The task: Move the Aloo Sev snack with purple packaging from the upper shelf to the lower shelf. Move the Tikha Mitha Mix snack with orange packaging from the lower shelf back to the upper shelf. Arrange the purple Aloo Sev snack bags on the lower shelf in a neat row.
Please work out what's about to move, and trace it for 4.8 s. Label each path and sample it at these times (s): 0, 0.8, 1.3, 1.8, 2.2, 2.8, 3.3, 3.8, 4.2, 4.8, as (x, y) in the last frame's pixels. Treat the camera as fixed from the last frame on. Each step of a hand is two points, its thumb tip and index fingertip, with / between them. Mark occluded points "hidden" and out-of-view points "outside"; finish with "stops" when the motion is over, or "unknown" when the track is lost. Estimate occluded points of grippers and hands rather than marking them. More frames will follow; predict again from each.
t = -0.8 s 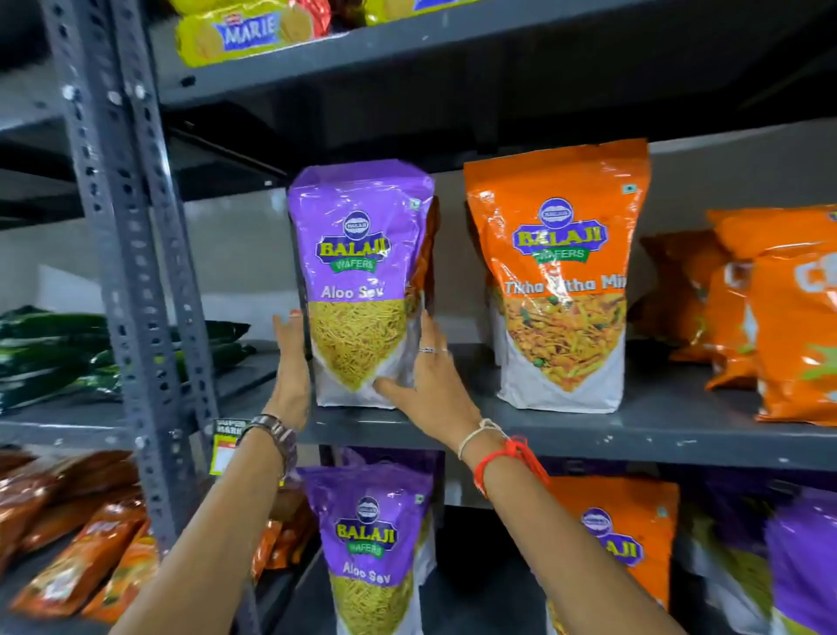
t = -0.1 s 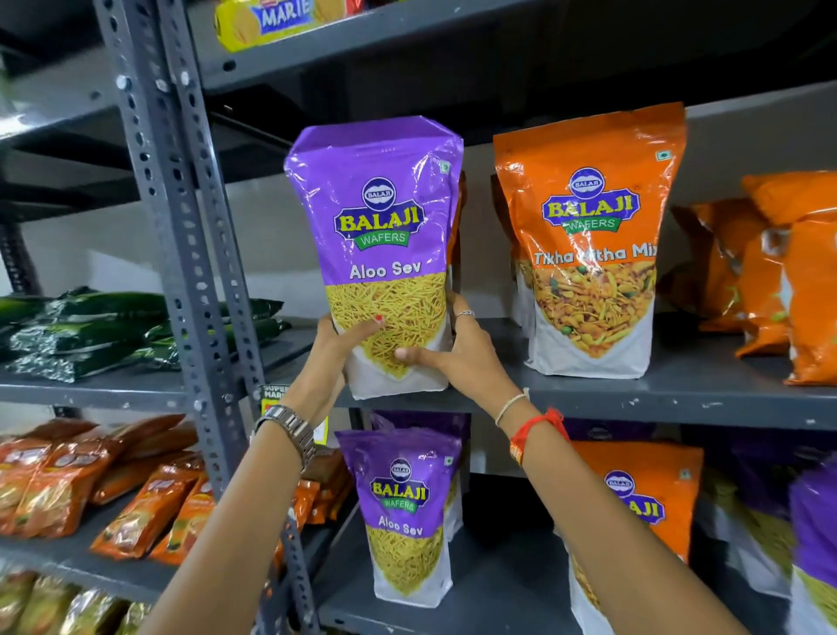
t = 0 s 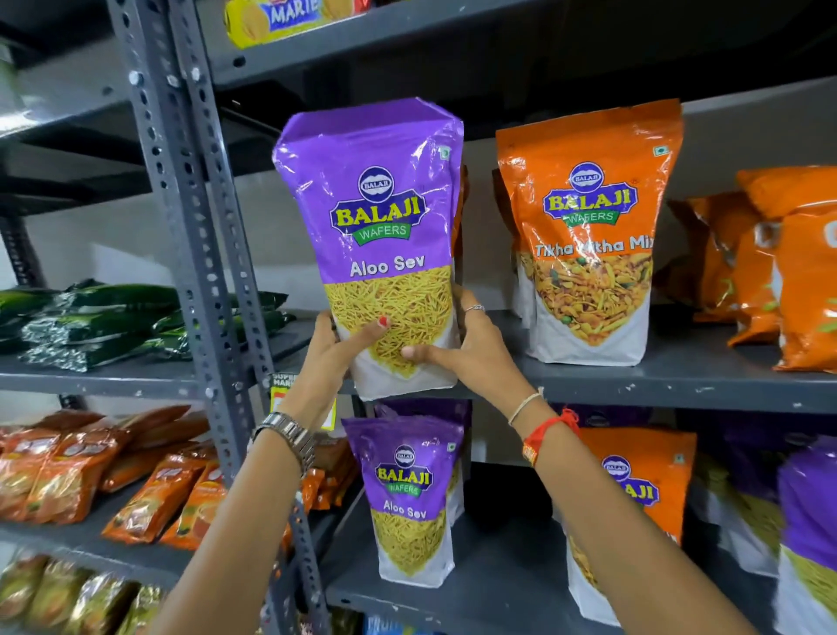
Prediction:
purple Aloo Sev snack bag: (379, 250) (456, 524) (486, 508) (491, 516) stops
orange Tikha Mitha Mix snack bag: (630, 513) (630, 513) (630, 513) (630, 513) (617, 505) (613, 542) (516, 427) (405, 251) (389, 247) (405, 360)
left hand: (390, 328)/(369, 310) outside/(431, 582) (515, 589)/(466, 568) (556, 610)/(526, 572) (594, 568)/(557, 533) (597, 625)/(585, 602) (480, 508)/(477, 485) (378, 304)/(378, 307) (368, 282)/(367, 284) (341, 313)/(332, 307)
right hand: (396, 351)/(434, 290) outside/(506, 574) (528, 607)/(527, 541) (606, 574)/(638, 558) (624, 589)/(654, 550) outside/(664, 606) (520, 538)/(565, 499) (416, 313)/(451, 305) (397, 288)/(426, 285) (440, 311)/(476, 288)

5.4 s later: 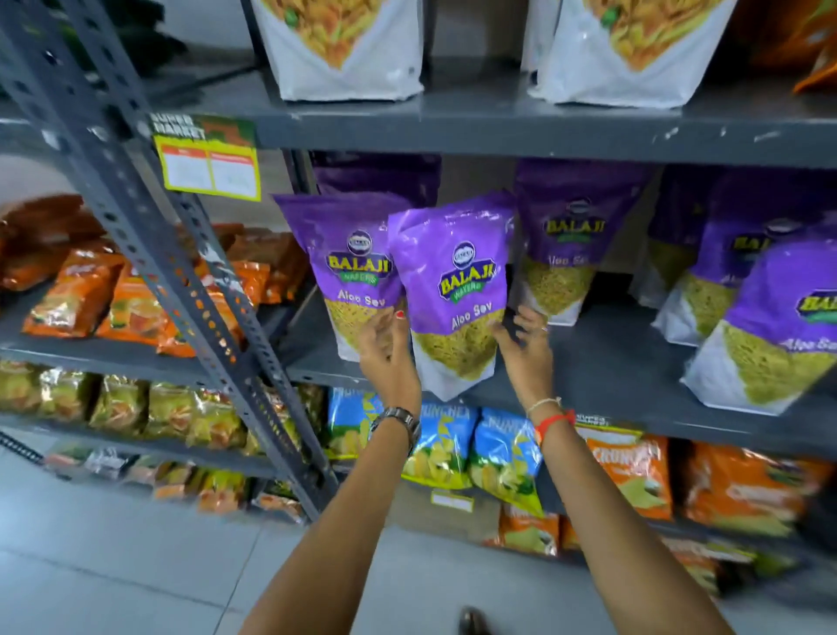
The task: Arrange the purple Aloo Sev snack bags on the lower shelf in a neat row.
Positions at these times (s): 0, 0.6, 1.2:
purple Aloo Sev snack bag: (456, 295) (465, 293) (585, 287)
left hand: (397, 315)/(392, 311) (435, 346)/(420, 332) (527, 326)/(527, 313)
right hand: (488, 326)/(510, 313) (475, 332)/(492, 330) (576, 330)/(603, 343)

